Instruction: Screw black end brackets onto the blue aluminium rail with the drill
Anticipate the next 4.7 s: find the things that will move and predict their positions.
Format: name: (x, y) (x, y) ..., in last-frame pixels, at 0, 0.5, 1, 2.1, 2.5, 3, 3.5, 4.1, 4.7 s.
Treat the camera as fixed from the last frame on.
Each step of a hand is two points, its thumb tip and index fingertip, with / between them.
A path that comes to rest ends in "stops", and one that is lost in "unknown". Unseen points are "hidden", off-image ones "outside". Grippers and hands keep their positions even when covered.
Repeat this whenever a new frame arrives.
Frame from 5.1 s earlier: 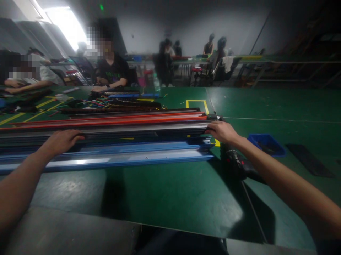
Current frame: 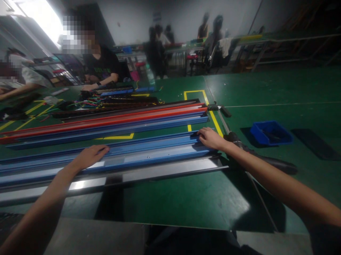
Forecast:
blue aluminium rail: (107, 150) (106, 147) (110, 141) (111, 141) (110, 140) (110, 140) (111, 138) (114, 140) (114, 140)
left hand: (108, 149)/(108, 148) (109, 147)/(109, 146) (112, 141)/(112, 142) (111, 138)/(113, 140) (111, 138)/(113, 139) (111, 135)/(113, 138) (116, 139)/(114, 136) (98, 161)/(95, 162) (92, 165)/(94, 163)
right hand: (200, 136)/(197, 136) (199, 132)/(195, 132) (198, 131)/(195, 131) (197, 128)/(194, 128) (196, 127)/(194, 127) (195, 125)/(193, 124) (194, 124)/(193, 124) (203, 152)/(202, 152) (202, 153)/(200, 154)

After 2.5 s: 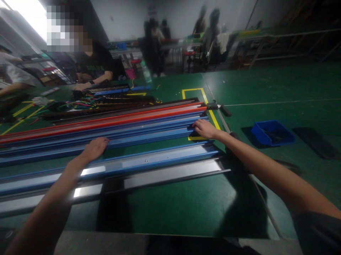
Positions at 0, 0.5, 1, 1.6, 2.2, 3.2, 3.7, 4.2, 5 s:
blue aluminium rail: (105, 143) (106, 142) (107, 142) (114, 146) stops
blue aluminium rail: (113, 166) (113, 166) (113, 166) (114, 165) (113, 166) (111, 163) (111, 166) (113, 161) (113, 153)
left hand: (106, 141)/(108, 141) (107, 138)/(109, 140) (111, 142)/(110, 139) (92, 167)/(89, 168) (86, 171)/(88, 168) (87, 167)/(91, 164) unknown
right hand: (196, 128)/(193, 127) (194, 125)/(192, 125) (194, 125)/(192, 125) (203, 155)/(203, 155) (203, 156)/(200, 157) (204, 154)/(198, 150) (204, 154)/(199, 151) (205, 153)/(203, 152) (200, 153)/(199, 139)

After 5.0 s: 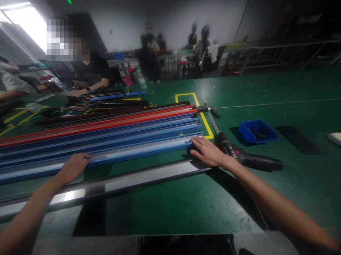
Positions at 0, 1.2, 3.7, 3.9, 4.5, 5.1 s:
black and silver aluminium rail: (112, 186) (112, 186) (110, 175) (110, 174) (122, 170) (128, 172)
blue aluminium rail: (104, 156) (113, 148) (134, 143) stops
right hand: (190, 151)/(190, 139) (183, 151)/(189, 131) (166, 178)/(160, 156) (162, 177)/(156, 157) (232, 155)/(232, 149) (245, 164)/(249, 158)

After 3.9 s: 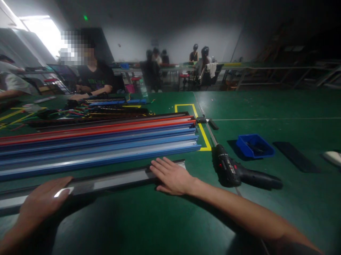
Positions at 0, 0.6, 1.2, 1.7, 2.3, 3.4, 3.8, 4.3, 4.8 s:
black and silver aluminium rail: (99, 185) (109, 183) (116, 184) (123, 184) (115, 186) (113, 186) (110, 186) (105, 187) (102, 188)
black cordless drill: (235, 172) (233, 168) (233, 172) (250, 190) stops
blue plastic parts bin: (255, 147) (255, 147) (255, 147) (255, 147) (249, 143) (209, 135) (209, 136) (207, 138) (207, 138)
left hand: (67, 188)/(76, 179) (160, 183)/(160, 166) (162, 183)/(159, 166) stops
right hand: (155, 191)/(151, 167) (230, 170)/(229, 164) (243, 180)/(247, 174) (267, 193)/(262, 180) (247, 150)/(248, 151) (216, 145)/(216, 145) (213, 132)/(218, 136) (212, 135)/(214, 136) (211, 135)/(211, 135)

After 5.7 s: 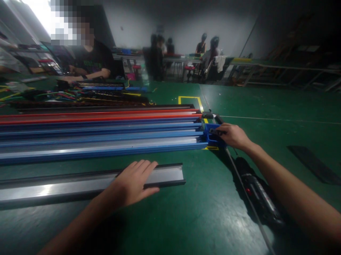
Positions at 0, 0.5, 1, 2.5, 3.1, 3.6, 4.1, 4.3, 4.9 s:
black end bracket: hidden hidden hidden hidden hidden (213, 137) (221, 125) (210, 134) (195, 158)
right hand: (218, 133)/(214, 132) (223, 134)/(212, 130) (225, 132)/(215, 129) (220, 141)/(211, 135) (212, 139)/(209, 134) (216, 136)/(210, 134) (223, 125)/(223, 122) (215, 135)/(213, 130) (208, 162)/(196, 154)

